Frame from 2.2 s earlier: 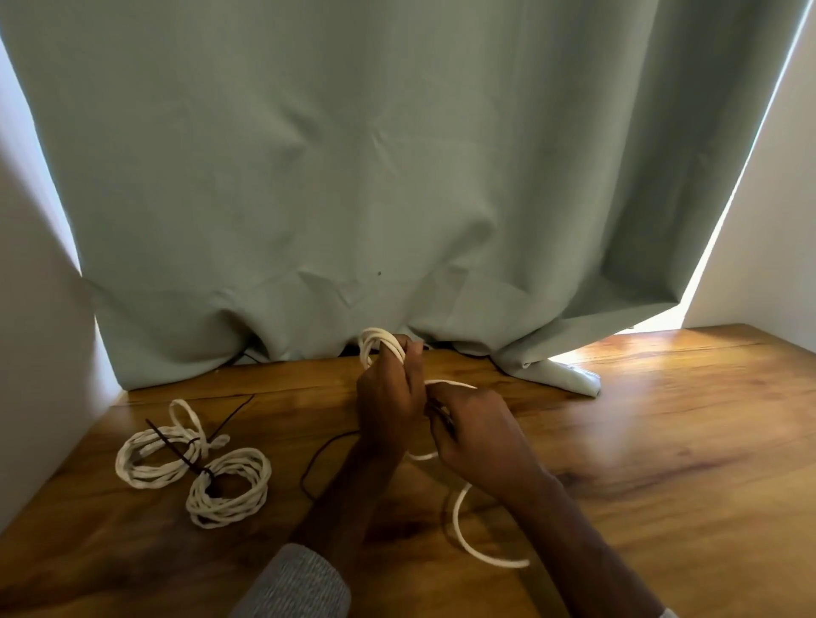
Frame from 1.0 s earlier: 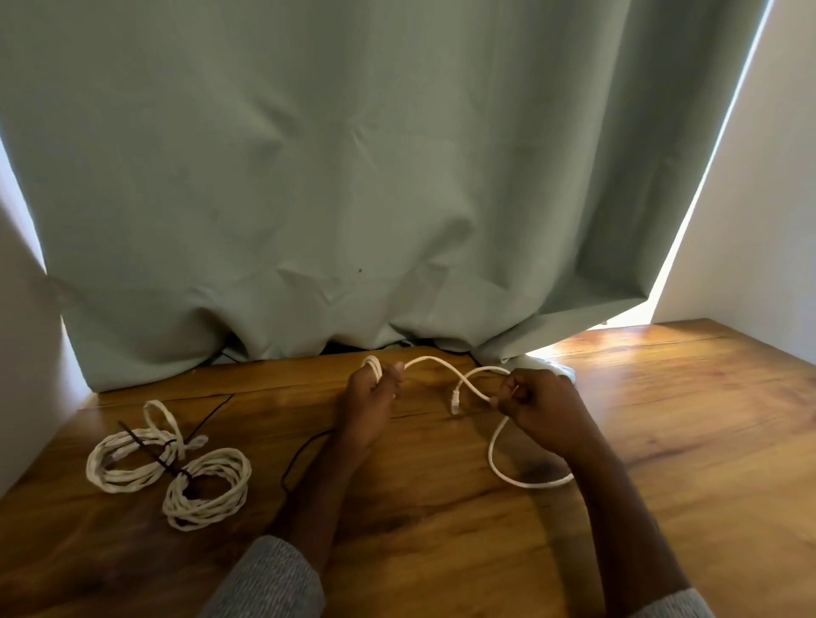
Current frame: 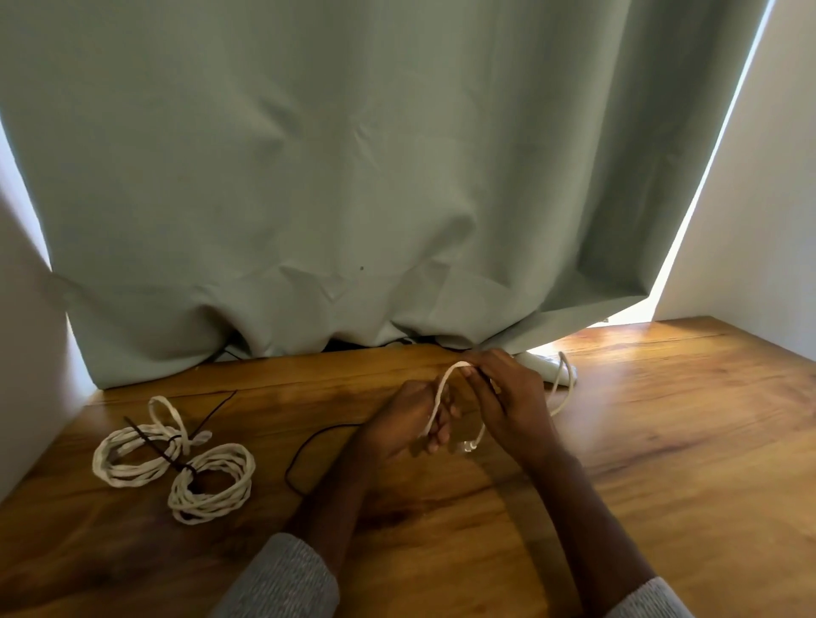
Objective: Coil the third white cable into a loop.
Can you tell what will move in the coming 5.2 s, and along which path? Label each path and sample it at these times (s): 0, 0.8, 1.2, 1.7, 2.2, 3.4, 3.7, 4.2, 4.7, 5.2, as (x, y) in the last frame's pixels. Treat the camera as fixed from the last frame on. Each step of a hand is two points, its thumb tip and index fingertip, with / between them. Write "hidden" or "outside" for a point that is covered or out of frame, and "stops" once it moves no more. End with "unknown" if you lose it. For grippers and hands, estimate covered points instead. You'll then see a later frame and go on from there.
white network cable: (445, 389) (471, 396) (460, 398) (390, 381) (383, 369) (427, 408) (439, 409) (437, 393) (400, 374) (407, 372)
left hand: (443, 377)/(457, 418) (491, 403)/(487, 426) (450, 358)/(491, 374) (373, 333)/(400, 334) (399, 343)/(411, 356) (417, 356)/(443, 422) (446, 387)/(456, 416) (434, 364)/(460, 385) (401, 343)/(419, 337) (434, 366)/(426, 345)
right hand: (470, 366)/(458, 360) (487, 356)/(478, 348) (442, 397)/(435, 385) (418, 426)/(416, 421) (409, 436)/(414, 442) (450, 380)/(438, 382) (464, 369)/(449, 362) (451, 380)/(435, 377) (432, 423)/(411, 415) (434, 443)/(424, 450)

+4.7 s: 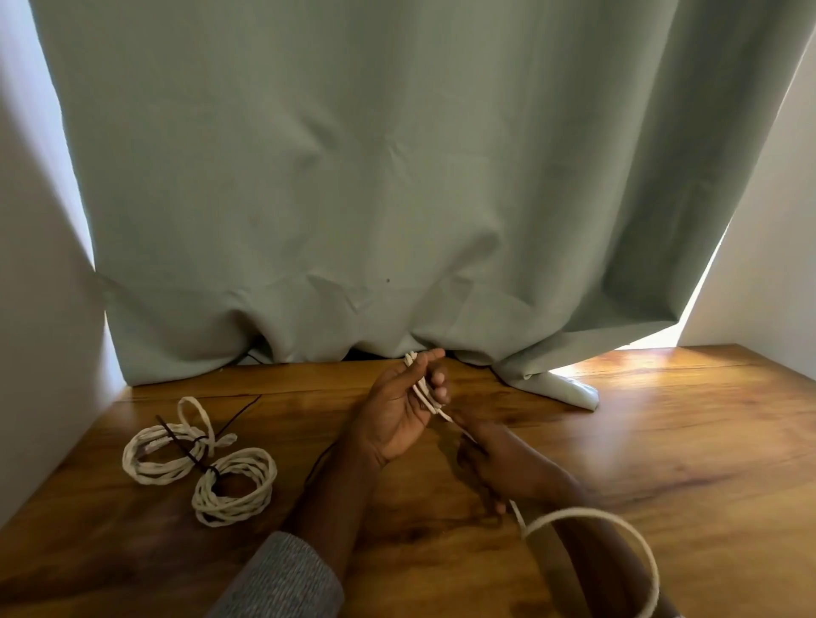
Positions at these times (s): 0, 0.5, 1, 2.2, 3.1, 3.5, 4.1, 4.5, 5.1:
white network cable: (423, 389) (430, 387) (428, 390) (449, 409) (432, 407) (404, 389) (410, 388) (445, 402) (463, 432)
left hand: (426, 358)/(443, 352) (458, 382)/(450, 361) (443, 377)/(446, 402) (440, 368)/(488, 400) (425, 379)/(465, 399) (384, 359)/(422, 365) (423, 370)/(436, 383) (460, 392)/(465, 424) (478, 424)/(464, 445)
right hand: (453, 440)/(433, 430) (456, 460)/(445, 467) (453, 443)/(447, 465) (470, 402)/(456, 410) (447, 427)/(446, 409) (429, 449)/(439, 452) (420, 445)/(434, 456) (450, 442)/(439, 446) (477, 388)/(456, 422)

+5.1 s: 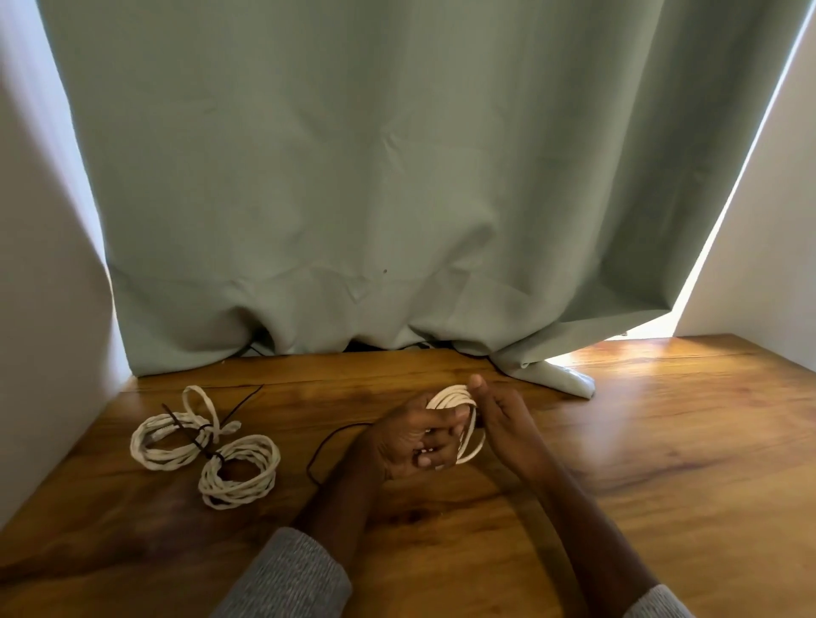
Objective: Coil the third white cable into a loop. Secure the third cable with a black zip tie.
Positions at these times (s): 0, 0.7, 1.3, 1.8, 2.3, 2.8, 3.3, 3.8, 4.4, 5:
white network cable: (459, 418) (389, 437) (327, 416) (337, 416) (405, 432) (405, 434) (380, 409) (375, 401) (395, 402) (389, 402)
black zip tie: (324, 442) (319, 467) (314, 488) (318, 494) (415, 383) (412, 392) (456, 365) (376, 405) (396, 409) (381, 388)
left hand: (473, 410)/(460, 430) (372, 380)/(385, 418) (300, 382)/(305, 400) (308, 380)/(311, 409) (406, 384)/(413, 383) (408, 386)/(418, 394) (357, 380)/(366, 395) (347, 376)/(358, 386) (380, 379)/(387, 399) (375, 367)/(377, 394)
right hand: (473, 376)/(453, 409) (392, 407)/(384, 420) (388, 398)/(375, 407) (382, 419)/(377, 424) (425, 377)/(416, 381) (416, 379)/(411, 381) (456, 348)/(448, 337) (381, 417)/(386, 408) (391, 410)/(404, 401) (389, 407)/(404, 400)

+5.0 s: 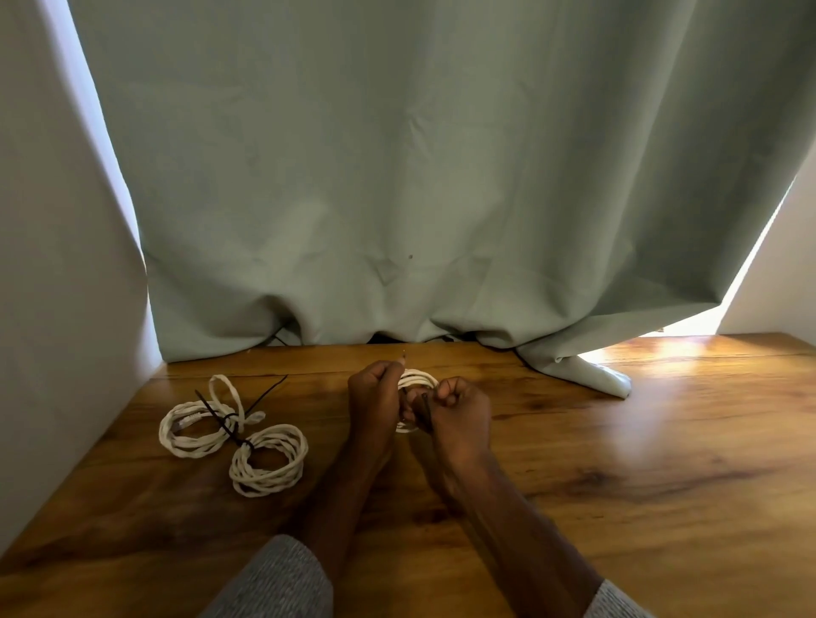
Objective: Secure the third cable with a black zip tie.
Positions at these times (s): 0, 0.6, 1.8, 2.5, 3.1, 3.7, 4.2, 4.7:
white network cable: (416, 396) (408, 397) (434, 436) (439, 449) (433, 441) stops
black zip tie: (408, 382) (384, 355) (439, 370) (458, 373) (427, 394) (418, 413) (444, 396) (454, 392)
left hand: (401, 360)/(402, 388) (390, 362)/(401, 376) (438, 394)/(439, 415) (452, 403)/(454, 427) (438, 392)/(445, 409) (423, 399)/(439, 413) (445, 388)/(455, 399) (449, 400)/(454, 404)
right hand: (415, 402)/(431, 395) (410, 404)/(429, 393) (449, 364)/(444, 360) (462, 365)/(456, 366) (442, 386)/(439, 374) (424, 398)/(414, 390) (454, 379)/(444, 381) (474, 365)/(476, 349)

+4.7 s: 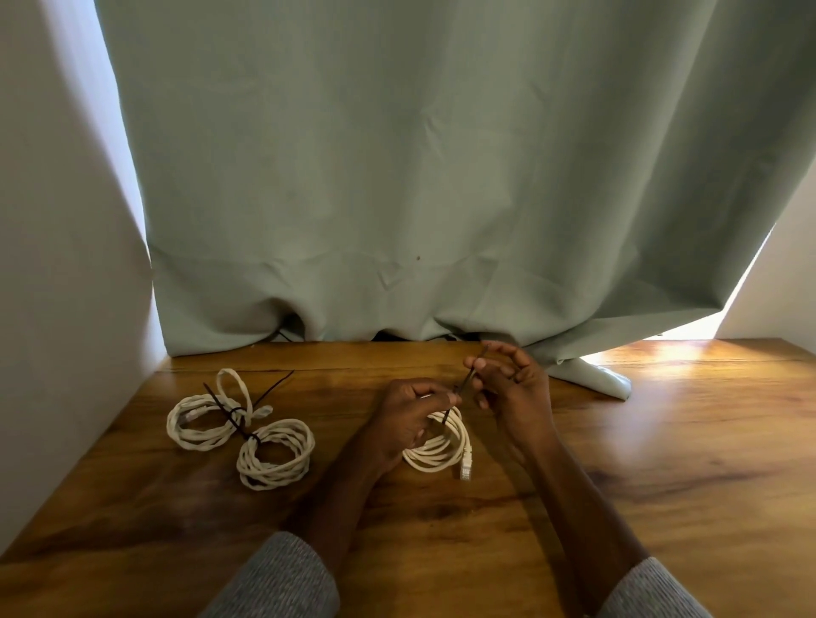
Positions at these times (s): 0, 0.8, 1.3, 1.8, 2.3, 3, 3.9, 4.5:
white network cable: (437, 442) (433, 437) (432, 439) (432, 439) (437, 430) (453, 433) (432, 420) (441, 412)
black zip tie: (459, 390) (444, 402) (441, 407) (443, 409) (471, 373) (500, 381) (446, 385) (452, 380)
left hand: (454, 398)/(460, 402) (447, 395)/(455, 399) (446, 396)/(454, 404) (446, 397)/(453, 406) (440, 381)/(449, 380) (480, 424)/(470, 408) (428, 378)/(435, 388) (439, 378)/(447, 379)
right hand: (479, 364)/(481, 348) (467, 384)/(453, 377) (460, 384)/(449, 379) (451, 383)/(446, 379) (510, 340)/(504, 338) (540, 334)/(536, 332) (455, 369)/(449, 375) (462, 362)/(456, 373)

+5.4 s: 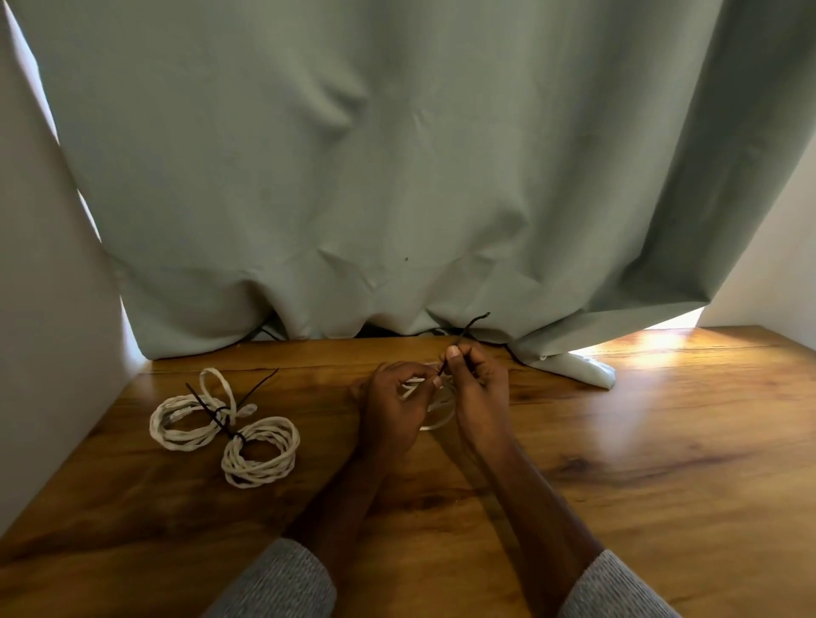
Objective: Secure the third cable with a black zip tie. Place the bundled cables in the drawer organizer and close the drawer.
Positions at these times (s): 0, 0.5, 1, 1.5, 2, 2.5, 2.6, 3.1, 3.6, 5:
white network cable: (431, 403) (430, 401) (433, 408) (439, 409) (442, 418) (374, 424) (365, 426) (338, 431) (341, 447) outside
black zip tie: (458, 342) (471, 334) (468, 335) (471, 334) (472, 335) (368, 338) (357, 354) (345, 351) (348, 369) outside
tied white cable coil: (260, 451) (260, 451) (260, 451) (260, 451) (260, 451) (260, 451) (260, 451) (260, 451) (269, 452) (772, 597)
left hand: (440, 377)/(440, 374) (443, 374)/(447, 375) (440, 376)/(448, 374) (442, 378)/(449, 375) (446, 377)/(455, 382) (363, 380)/(371, 380) (354, 380)/(362, 383) (223, 407)/(219, 421) (255, 433)/(238, 446) (759, 558)/(723, 581)
right hand: (450, 351)/(440, 366) (461, 345)/(449, 357) (460, 346)/(450, 361) (463, 345)/(451, 355) (464, 344)/(455, 358) (377, 390)/(376, 381) (361, 398)/(361, 380) (341, 406)/(346, 398) (343, 423)/(346, 419) outside

